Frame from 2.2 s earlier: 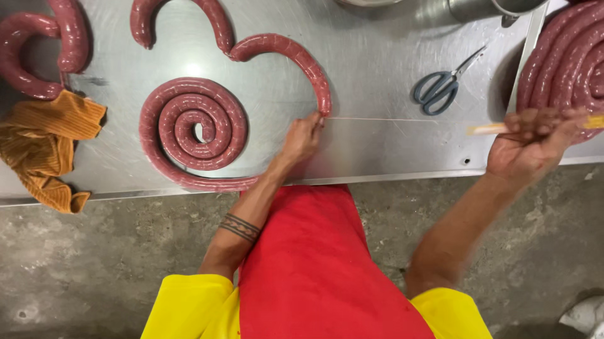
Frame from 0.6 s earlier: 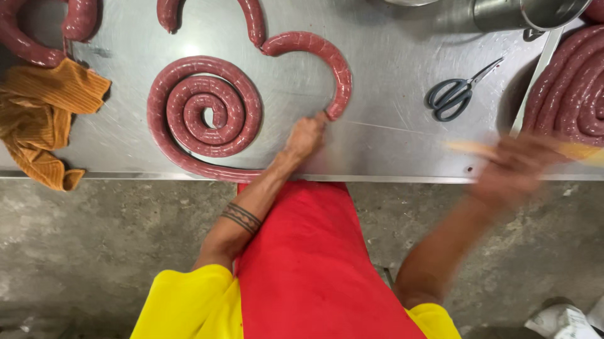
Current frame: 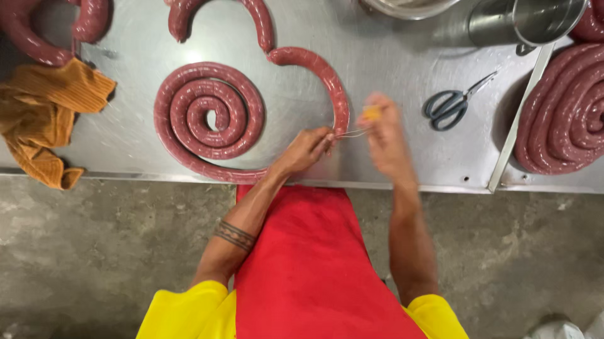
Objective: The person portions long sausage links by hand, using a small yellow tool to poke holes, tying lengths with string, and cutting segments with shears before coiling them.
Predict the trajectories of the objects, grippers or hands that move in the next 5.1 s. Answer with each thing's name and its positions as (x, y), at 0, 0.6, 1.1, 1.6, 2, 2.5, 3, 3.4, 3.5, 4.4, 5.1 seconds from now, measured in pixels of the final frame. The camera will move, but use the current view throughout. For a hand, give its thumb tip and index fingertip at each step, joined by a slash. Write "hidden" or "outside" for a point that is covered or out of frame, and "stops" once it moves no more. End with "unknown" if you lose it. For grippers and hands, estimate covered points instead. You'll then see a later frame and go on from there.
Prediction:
long coiled sausage being tied into links: (245, 113) (254, 129) (246, 119) (272, 82) (275, 91) (279, 93) (277, 87) (281, 97) (279, 100) (261, 95) (267, 104)
yellow needle tool wound with string: (372, 114) (533, 148) (358, 92) (365, 103) (380, 103) (217, 165) (330, 45) (253, 124) (229, 116) (285, 162) (266, 110)
left hand: (330, 132)/(332, 136) (333, 180)/(333, 179) (203, 136)/(198, 142) (237, 134)/(249, 134) (232, 124)/(245, 126) (224, 125)/(244, 135) (227, 134)/(239, 140) (210, 139)/(207, 136) (206, 148)/(206, 137) (198, 151)/(202, 151) (189, 151)/(197, 150)
right hand: (370, 123)/(370, 109) (527, 136)/(521, 126) (337, 112)/(354, 96) (347, 119)/(362, 105) (362, 116)/(376, 100) (217, 162)/(209, 162) (329, 31)/(318, 31) (251, 129)/(249, 115) (222, 124)/(213, 114) (275, 143)/(276, 139) (255, 128)/(241, 115)

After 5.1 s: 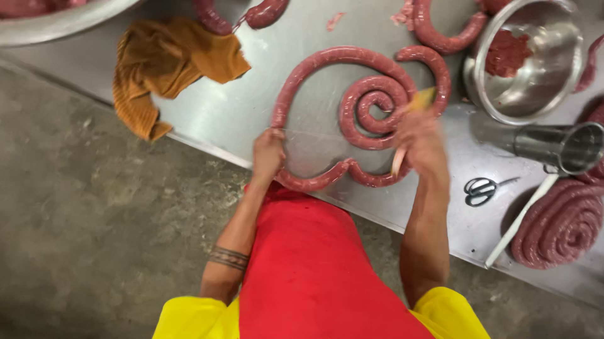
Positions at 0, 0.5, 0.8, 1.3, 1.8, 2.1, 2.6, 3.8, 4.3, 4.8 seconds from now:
long coiled sausage being tied into links: (368, 122) (388, 133) (387, 118) (350, 94) (306, 84) (362, 104) (405, 122) (380, 107) (344, 95) (343, 112)
yellow needle tool wound with string: (411, 130) (307, 141) (469, 127) (377, 51) (500, 172) (508, 244) (450, 179) (429, 200) (574, 264) (418, 160)
left hand: (271, 131)/(277, 134) (285, 148)/(287, 145) (324, 145)/(324, 147) (347, 167)/(345, 167) (361, 180)/(360, 182) (402, 169)/(406, 172) (423, 167)/(429, 167) (412, 155)/(417, 153) (390, 151)/(392, 151) (400, 163)/(404, 155)
right hand: (388, 140)/(382, 125) (295, 146)/(288, 137) (474, 126)/(462, 131) (379, 58)/(385, 40) (507, 161)/(497, 160) (503, 237)/(497, 234) (445, 177)/(450, 170) (426, 204)/(436, 198) (579, 266)/(571, 266) (416, 160)/(419, 148)

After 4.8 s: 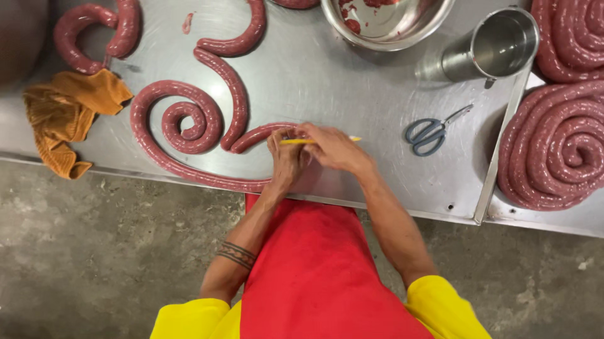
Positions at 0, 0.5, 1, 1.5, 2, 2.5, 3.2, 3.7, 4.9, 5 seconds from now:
long coiled sausage being tied into links: (219, 127) (233, 116) (215, 120) (215, 126) (298, 124) (318, 108) (324, 109) (315, 111) (302, 100) (299, 102)
yellow needle tool wound with string: (316, 140) (552, 144) (412, 163) (348, 60) (338, 127) (336, 145) (241, 162) (416, 62) (307, 138) (263, 114)
left hand: (307, 149)/(308, 140) (331, 153)/(330, 151) (268, 139)/(271, 132) (167, 122)/(150, 101) (259, 89)/(256, 70) (271, 113)/(271, 115) (252, 126)/(268, 134) (260, 143)/(270, 149) (214, 126)/(220, 127) (212, 138)/(213, 133)
right hand: (314, 141)/(311, 129) (558, 174)/(575, 157) (407, 152)/(404, 154) (330, 81)/(344, 64) (326, 144)/(337, 119) (322, 162)/(332, 146) (246, 168)/(244, 166) (441, 39)/(424, 41) (295, 133)/(294, 119) (261, 129)/(249, 119)

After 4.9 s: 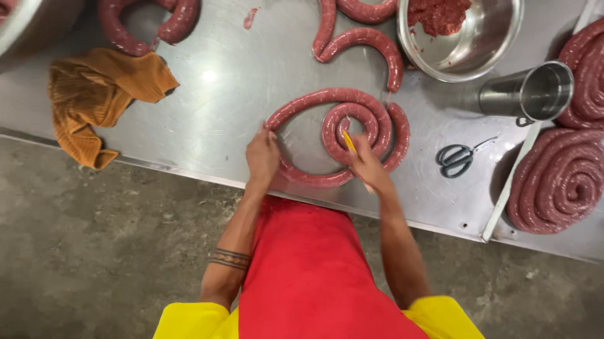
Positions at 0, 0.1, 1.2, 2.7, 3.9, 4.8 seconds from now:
long coiled sausage being tied into links: (363, 122) (368, 125) (341, 134) (310, 142) (333, 151) (308, 139)
yellow needle tool wound with string: (357, 158) (321, 130) (414, 130) (308, 80) (383, 170) (381, 162)
left hand: (272, 133)/(276, 134) (273, 145)/(276, 141) (262, 151)/(264, 151) (307, 181)/(310, 181) (378, 169)/(378, 169) (357, 161)/(359, 157)
right hand: (347, 152)/(347, 138) (316, 143)/(306, 132) (375, 133)/(369, 127) (311, 85)/(308, 70) (388, 174)/(388, 162) (374, 168)/(374, 155)

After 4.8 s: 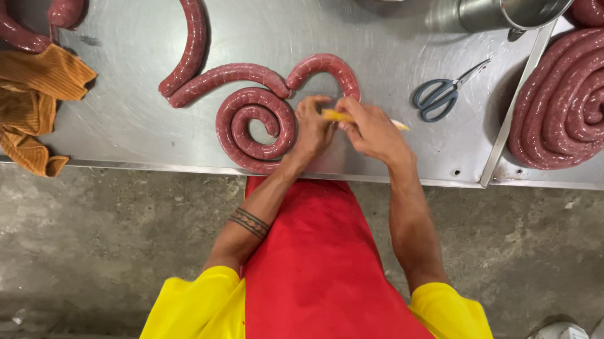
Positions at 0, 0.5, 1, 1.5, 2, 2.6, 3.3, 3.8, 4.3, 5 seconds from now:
long coiled sausage being tied into links: (274, 108) (275, 103) (285, 102) (296, 105) (291, 114) (269, 104) (312, 108) (323, 111) (351, 100) (342, 97)
yellow needle tool wound with string: (359, 120) (415, 204) (371, 115) (518, 169) (376, 124) (377, 104) (377, 86) (414, 78) (325, 169) (369, 143)
left hand: (334, 122)/(335, 117) (337, 111)/(340, 113) (350, 121)/(354, 117) (377, 128)/(379, 126) (365, 126)/(372, 117) (328, 166)/(335, 160) (283, 52)/(258, 28) (275, 118)/(271, 125) (270, 107)/(279, 118) (261, 122)/(271, 127)
right hand: (352, 128)/(350, 113) (414, 188)/(411, 175) (369, 122)/(367, 110) (527, 166)/(509, 164) (371, 126)/(366, 115) (486, 110)/(480, 94) (360, 101)/(377, 86) (391, 85)/(412, 81) (325, 162)/(320, 162) (357, 135)/(350, 135)

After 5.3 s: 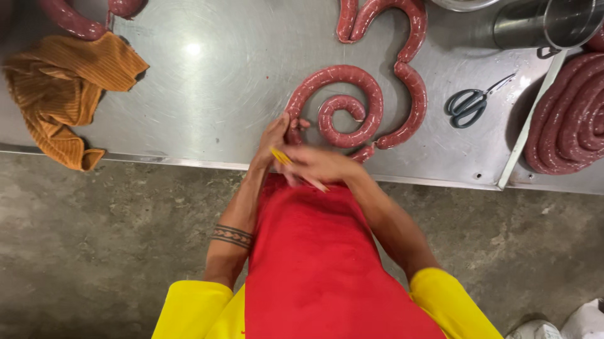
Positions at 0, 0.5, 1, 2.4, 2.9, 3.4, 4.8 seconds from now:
long coiled sausage being tied into links: (368, 104) (355, 110) (375, 111) (344, 103) (364, 109) (351, 107) (306, 105)
yellow needle tool wound with string: (297, 169) (371, 96) (304, 112) (468, 102) (270, 138) (417, 110) (545, 174)
left hand: (282, 116)/(294, 123) (281, 118)/(289, 125) (290, 130)/(292, 120) (254, 114)/(258, 114) (269, 130)/(263, 118) (276, 122)/(276, 118) (363, 158)/(362, 157)
right hand: (291, 163)/(284, 165) (367, 94)/(360, 91) (303, 127)/(292, 111) (440, 88)/(429, 102) (283, 139)/(276, 129) (441, 106)/(429, 110) (580, 173)/(560, 168)

